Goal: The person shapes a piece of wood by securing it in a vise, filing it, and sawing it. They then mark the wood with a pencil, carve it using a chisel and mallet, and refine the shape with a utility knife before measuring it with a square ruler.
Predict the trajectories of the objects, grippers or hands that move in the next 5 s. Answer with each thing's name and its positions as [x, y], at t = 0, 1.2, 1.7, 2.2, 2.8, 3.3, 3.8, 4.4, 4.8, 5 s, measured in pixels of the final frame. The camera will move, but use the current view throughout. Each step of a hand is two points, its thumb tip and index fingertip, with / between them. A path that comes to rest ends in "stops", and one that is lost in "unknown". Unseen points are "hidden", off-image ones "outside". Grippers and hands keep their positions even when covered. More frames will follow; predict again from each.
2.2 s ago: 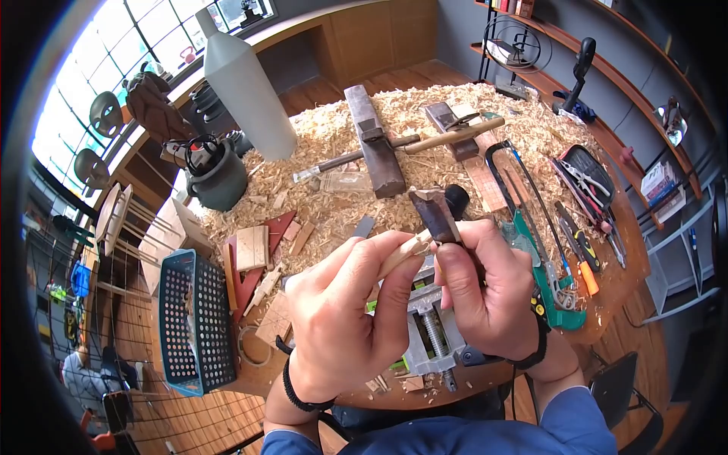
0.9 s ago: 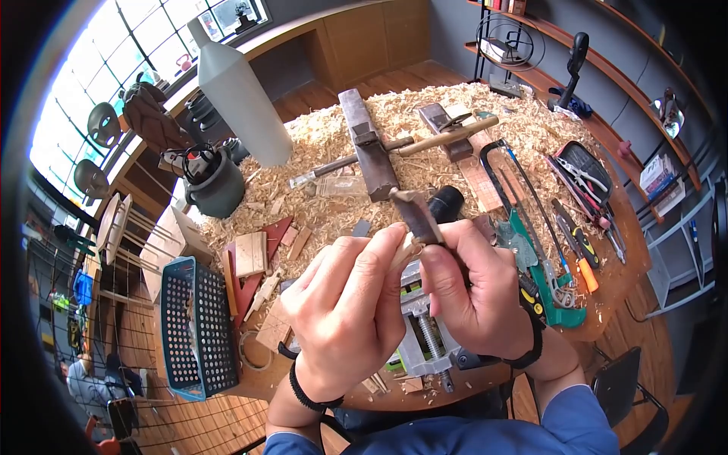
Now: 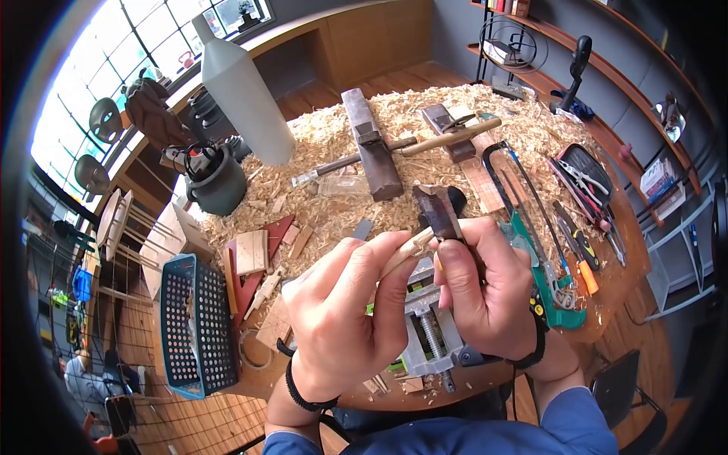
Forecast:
small carved wood piece: [399, 256] [393, 256] [389, 243] [394, 245] [395, 248] [399, 246] [406, 242] [398, 253] [404, 251] [406, 251]
utility knife with yellow and black handle: [447, 230] [435, 234] [454, 235] [423, 242] [420, 249] [420, 246] [430, 242] [452, 224] [441, 230] [451, 225]
left hand: [401, 259]/[401, 235] [402, 259]/[400, 241] [391, 252]/[390, 212] [397, 259]/[399, 216] [397, 259]/[398, 216] [398, 258]/[400, 221] [397, 255]/[402, 235] [408, 259]/[405, 222] stops
right hand: [443, 246]/[437, 241] [427, 260]/[427, 245] [441, 252]/[436, 243] [440, 254]/[429, 228] [436, 257]/[426, 231] [435, 258]/[426, 223] [444, 236]/[446, 203] [454, 238]/[438, 236] [435, 248]/[437, 241] [441, 243]/[442, 238]

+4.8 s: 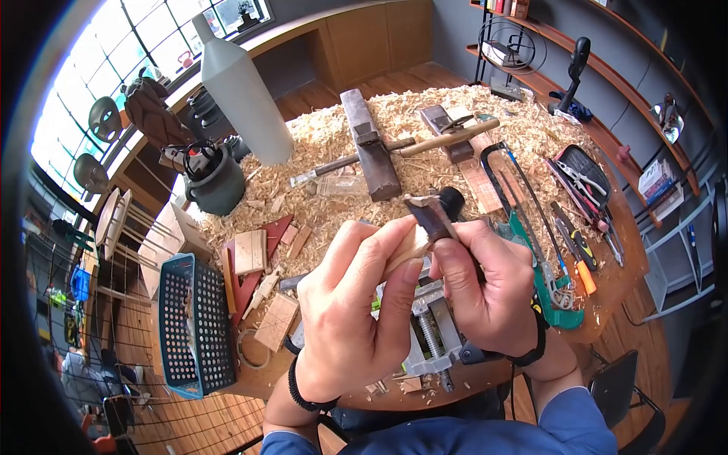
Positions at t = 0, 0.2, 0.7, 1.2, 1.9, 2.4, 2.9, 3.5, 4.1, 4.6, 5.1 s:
small carved wood piece: [403, 250] [404, 250] [401, 255] [399, 252] [398, 255] [394, 258] [387, 249] [389, 255] [381, 250] [402, 258] [403, 260]
utility knife with yellow and black handle: [439, 230] [450, 224] [430, 238] [437, 232] [437, 234] [426, 242] [437, 247] [414, 248] [478, 221] [441, 238] [440, 237]
left hand: [409, 264]/[406, 224] [409, 268]/[407, 223] [399, 267]/[399, 222] [397, 265]/[397, 221] [400, 268]/[399, 222] [397, 269]/[395, 228] [394, 267]/[391, 218] [397, 262]/[391, 223] [397, 263]/[386, 219] [410, 271]/[401, 225] [409, 275]/[403, 226]
right hand: [434, 247]/[435, 240] [439, 243]/[440, 237] [425, 255]/[424, 246] [434, 245]/[428, 247] [429, 249]/[431, 245] [416, 261]/[419, 254] [433, 258]/[435, 242] [425, 257]/[422, 225] [461, 233]/[450, 218] [441, 251]/[429, 257] [433, 255]/[431, 256]

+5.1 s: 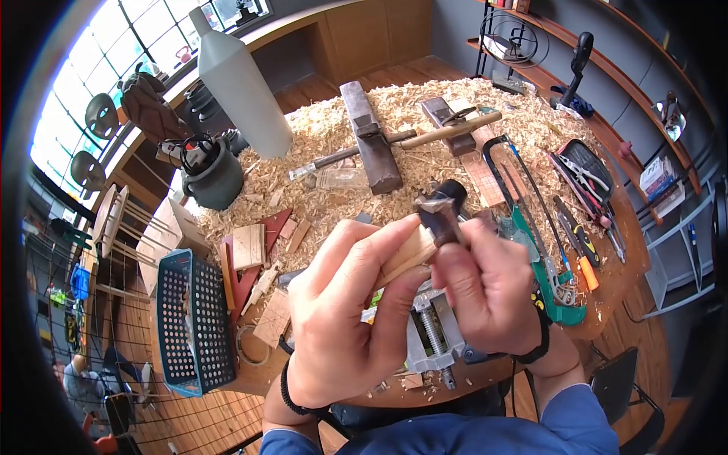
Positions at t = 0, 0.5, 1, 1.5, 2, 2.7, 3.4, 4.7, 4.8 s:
small carved wood piece: [406, 255] [404, 254] [404, 258] [396, 245] [400, 250] [408, 255] [414, 260] [383, 264] [382, 263]
utility knife with yellow and black handle: [445, 231] [449, 228] [439, 237] [463, 216] [441, 229] [447, 229] [454, 234] [426, 254] [426, 254]
left hand: [412, 270]/[406, 219] [415, 268]/[404, 220] [411, 272]/[408, 227] [402, 260]/[399, 210] [398, 265]/[401, 217] [417, 265]/[406, 220] [417, 270]/[411, 226] [411, 268]/[389, 216] [410, 267]/[389, 215]
right hand: [438, 250]/[435, 251] [438, 245]/[439, 248] [425, 259]/[430, 256] [460, 231]/[447, 245] [433, 249]/[431, 254] [439, 247]/[434, 254] [448, 250]/[432, 253] [433, 253]/[431, 229] [435, 252]/[431, 230]

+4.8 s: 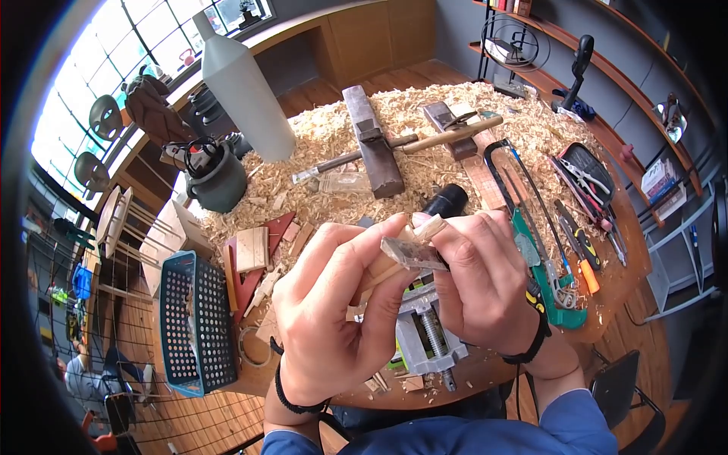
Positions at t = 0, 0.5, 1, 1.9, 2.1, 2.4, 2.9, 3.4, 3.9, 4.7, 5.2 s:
small carved wood piece: [383, 266] [408, 254] [385, 244] [370, 268] [372, 267] [383, 260] [383, 232] [391, 239] [387, 254] [387, 223] [401, 225]
utility knife with yellow and black handle: [427, 257] [429, 246] [496, 198] [423, 251] [423, 248] [416, 243] [472, 214] [431, 238] [419, 241] [466, 217] [473, 208]
left hand: [411, 270]/[390, 220] [407, 256]/[396, 227] [398, 254]/[377, 212] [413, 271]/[379, 219] [428, 279]/[388, 220] [426, 262]/[391, 229] [402, 247]/[382, 197] [410, 249]/[393, 209] [409, 250]/[400, 225] [382, 234]/[395, 214] [392, 240]/[398, 206]
right hand: [435, 256]/[431, 234] [440, 254]/[431, 226] [483, 209]/[461, 180] [445, 252]/[435, 193] [442, 251]/[436, 192] [438, 248]/[433, 191] [448, 237]/[438, 194] [426, 248]/[417, 212] [440, 240]/[426, 200] [448, 231]/[431, 202] [452, 230]/[442, 218]

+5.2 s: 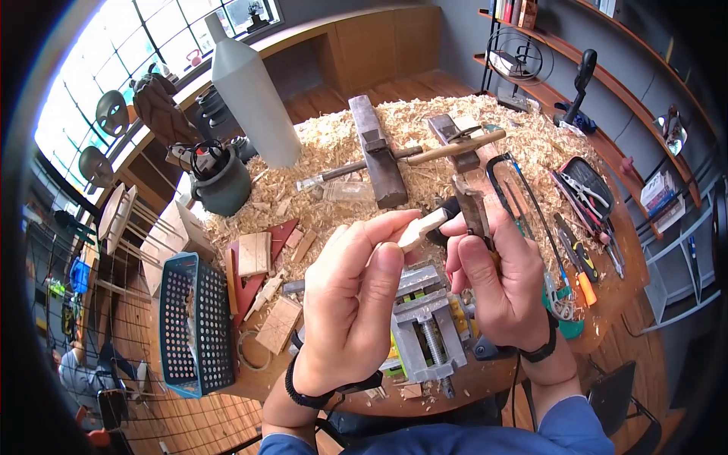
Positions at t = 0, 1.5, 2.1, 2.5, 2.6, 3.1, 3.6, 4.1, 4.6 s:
small carved wood piece: [409, 237] [411, 258] [410, 246] [404, 238] [407, 238] [423, 237] [428, 253] [397, 257] [408, 264]
utility knife with yellow and black handle: [478, 222] [450, 241] [476, 236] [477, 231] [468, 239] [441, 252] [476, 242] [514, 232] [463, 241]
left hand: [401, 250]/[406, 218] [414, 270]/[414, 232] [404, 271]/[410, 217] [384, 271]/[400, 199] [390, 268]/[405, 204] [407, 262]/[420, 224] [425, 265]/[430, 238] [379, 251]/[410, 232] [422, 275]/[420, 232]
right hand: [457, 243]/[448, 230] [439, 258]/[426, 264] [457, 253]/[451, 246] [461, 243]/[450, 230] [450, 245]/[444, 221] [454, 250]/[440, 221] [459, 234]/[453, 218] [484, 236]/[479, 203] [458, 257]/[455, 238]

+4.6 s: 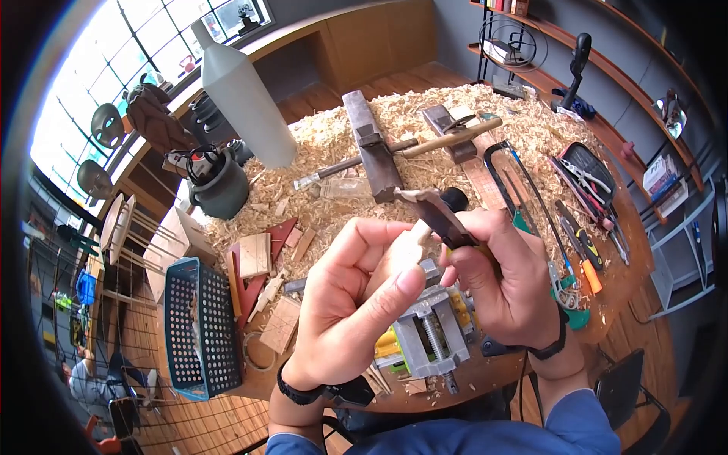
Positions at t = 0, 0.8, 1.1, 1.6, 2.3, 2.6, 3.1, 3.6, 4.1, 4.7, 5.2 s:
small carved wood piece: [397, 259] [400, 270] [400, 274] [398, 277] [397, 281] [398, 279] [393, 283] [390, 268] stops
utility knife with yellow and black handle: [454, 233] [448, 232] [444, 231] [455, 236] [440, 248] [459, 232] [430, 255] [452, 228] [448, 228] [443, 231] [435, 231]
left hand: [410, 271]/[408, 226] [424, 284]/[415, 241] [425, 286]/[418, 242] [428, 291]/[416, 244] [425, 289]/[415, 247] [428, 288]/[415, 250] [424, 288]/[410, 265] [416, 275]/[407, 242] stops
right hand: [449, 250]/[445, 231] [441, 256]/[438, 248] [445, 253]/[442, 245] [458, 249]/[449, 249] [437, 264]/[436, 254] [456, 248]/[448, 249] [434, 268]/[440, 259] [457, 242]/[452, 241] [444, 244]/[446, 234] [438, 249]/[442, 243] [430, 251]/[438, 247]

